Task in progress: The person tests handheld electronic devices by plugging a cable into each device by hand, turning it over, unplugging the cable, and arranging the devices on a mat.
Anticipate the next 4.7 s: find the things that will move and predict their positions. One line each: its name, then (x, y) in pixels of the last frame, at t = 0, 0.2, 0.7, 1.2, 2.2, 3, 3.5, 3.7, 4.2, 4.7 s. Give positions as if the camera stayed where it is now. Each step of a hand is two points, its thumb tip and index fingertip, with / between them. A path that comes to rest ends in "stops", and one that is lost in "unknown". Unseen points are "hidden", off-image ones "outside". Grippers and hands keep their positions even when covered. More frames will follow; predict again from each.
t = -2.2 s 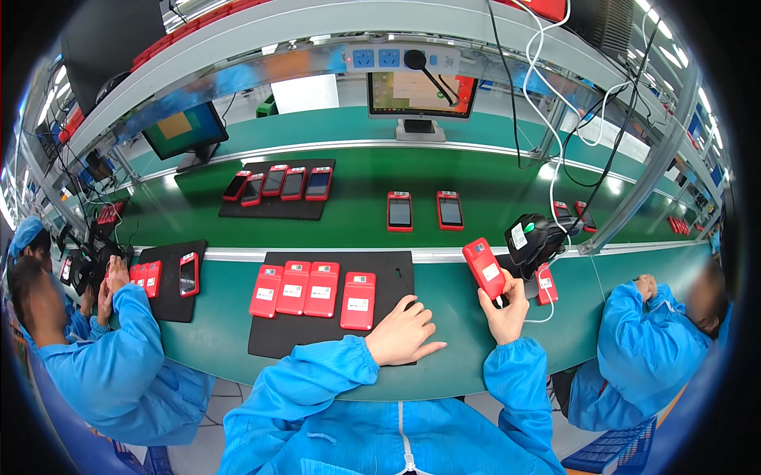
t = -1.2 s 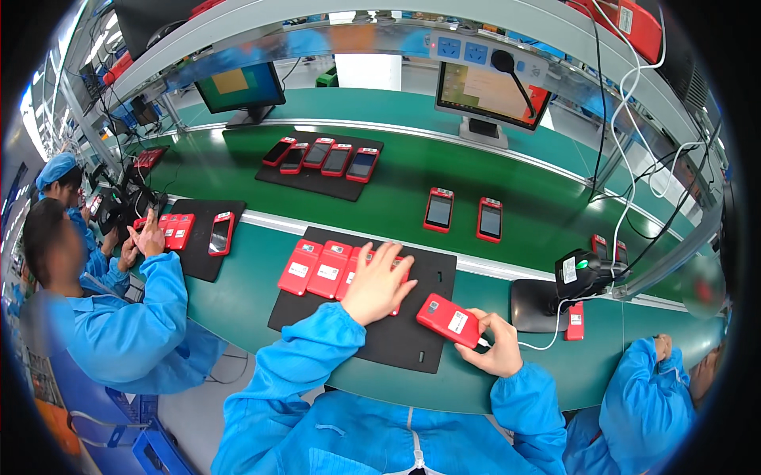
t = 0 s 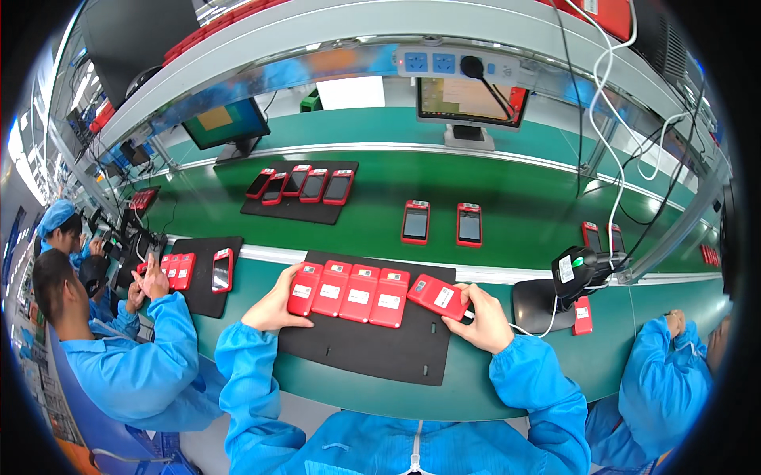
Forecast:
red handheld device: (439, 297) (437, 298) (444, 297) (450, 305) (415, 285) (440, 302) stops
red handheld device: (415, 222) (415, 222) (415, 222) (415, 222) (415, 222) (387, 215) (431, 250) (452, 282) (450, 290) (447, 298)
red handheld device: (303, 289) (301, 288) (307, 280) (354, 285) stops
left hand: (313, 325)/(302, 264) (307, 322)/(293, 267) (316, 314)/(307, 263) (436, 318)/(430, 270) (392, 270)/(396, 248) (385, 226)/(367, 195) (415, 249)/(390, 227) (434, 290)/(404, 253) (438, 301)/(402, 265) (446, 307)/(412, 268)
right hand: (446, 320)/(465, 302) (442, 323)/(461, 305) (446, 321)/(466, 303) (449, 331)/(472, 311) (448, 324)/(456, 297) (463, 306)/(465, 296) (457, 316)/(462, 312) (455, 321)/(461, 317) stops

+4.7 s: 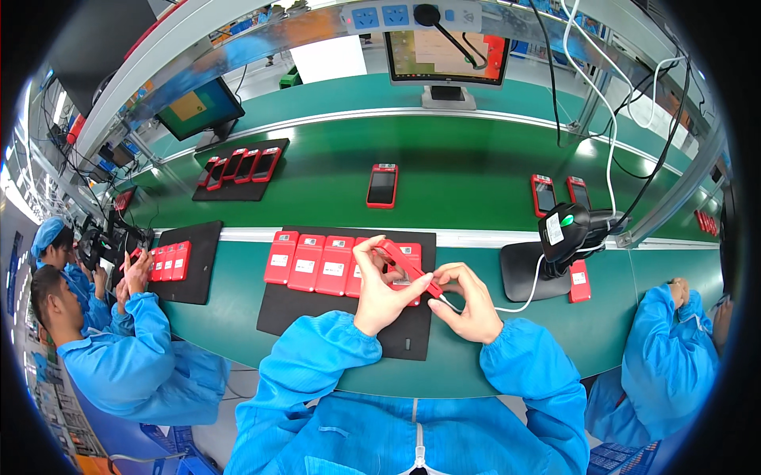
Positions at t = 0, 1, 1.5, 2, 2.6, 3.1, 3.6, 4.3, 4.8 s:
red handheld device: (408, 268) (502, 269) (517, 259) (516, 258) (481, 280) (475, 281) stops
red handheld device: (359, 273) (359, 273) (359, 273) (359, 273) (359, 273) (359, 273) (359, 273) (383, 256) (380, 250)
red handheld device: (334, 265) (334, 265) (334, 265) (334, 265) (334, 265) (334, 265) (334, 265) (350, 253) (348, 252)
red handheld device: (306, 262) (306, 262) (306, 262) (306, 262) (306, 262) (306, 262) (306, 262) (322, 252) (320, 251)
red handheld device: (279, 258) (284, 253) (287, 254) (287, 254) (288, 259) (291, 256) stops
white cable: (516, 310) (575, 314) (577, 328) (576, 328) (562, 328) (564, 330) (564, 330) (564, 330) (571, 319)
left hand: (423, 277)/(382, 236) (313, 294)/(287, 238) (316, 289)/(286, 235) (320, 291)/(288, 241) (325, 294)/(292, 245) (331, 290)/(295, 242) (331, 285)/(289, 233) (334, 283)/(292, 232) (358, 271)/(340, 240)
right hand: (434, 297)/(441, 285) (497, 296)/(526, 283) (510, 283)/(537, 278) (509, 284)/(534, 280) (481, 305)/(506, 293) (414, 317)/(422, 275) (380, 294)/(381, 256) (370, 288)/(382, 245) (468, 316)/(486, 268)

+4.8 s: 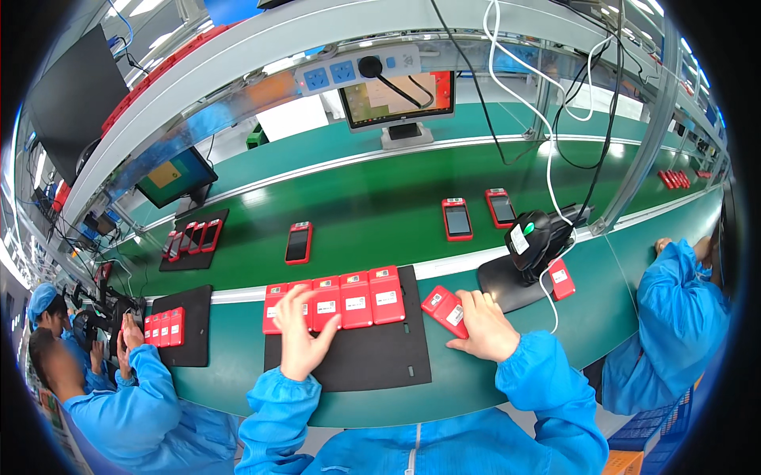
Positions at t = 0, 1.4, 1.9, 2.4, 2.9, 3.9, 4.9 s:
red handheld device: (449, 311) (380, 322) (270, 356) stops
red handheld device: (298, 242) (298, 242) (298, 242) (298, 242) (265, 249) (346, 301) (386, 316)
white cable: (555, 321) (492, 318) (495, 321) stops
left hand: (336, 320)/(314, 293) (388, 337)/(345, 301) (267, 339)/(268, 322) (293, 351)/(267, 326) (273, 262)/(252, 246) (363, 306)/(320, 284) (412, 327)/(355, 297)
right hand: (453, 343)/(461, 293) (410, 348)/(421, 330) (419, 342)/(417, 318) (421, 341)/(420, 320) (426, 329)/(430, 320) (420, 341)/(418, 331) (425, 335)/(429, 333)

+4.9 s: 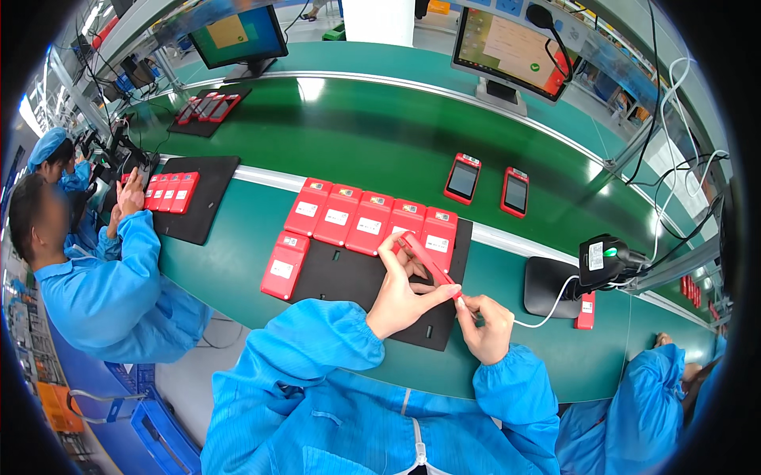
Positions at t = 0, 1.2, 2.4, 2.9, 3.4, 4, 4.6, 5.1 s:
red handheld device: (430, 266) (528, 275) (509, 286) (492, 293) (488, 294) (482, 294) (476, 294) (443, 276)
white cable: (537, 325) (577, 352) (573, 349) (569, 346) (568, 345) (563, 343) (557, 342) (540, 319)
left hand: (451, 289)/(405, 231) (444, 301)/(449, 277) (28, 309)/(113, 344) (47, 347)/(116, 371) (56, 346)/(108, 363) (66, 404)/(99, 399) (446, 298)/(452, 242) (438, 299)/(425, 243)
right hand: (458, 302)/(463, 303) (517, 295)/(549, 274) (501, 308)/(532, 285) (489, 317)/(516, 294) (486, 317)/(512, 293) unknown

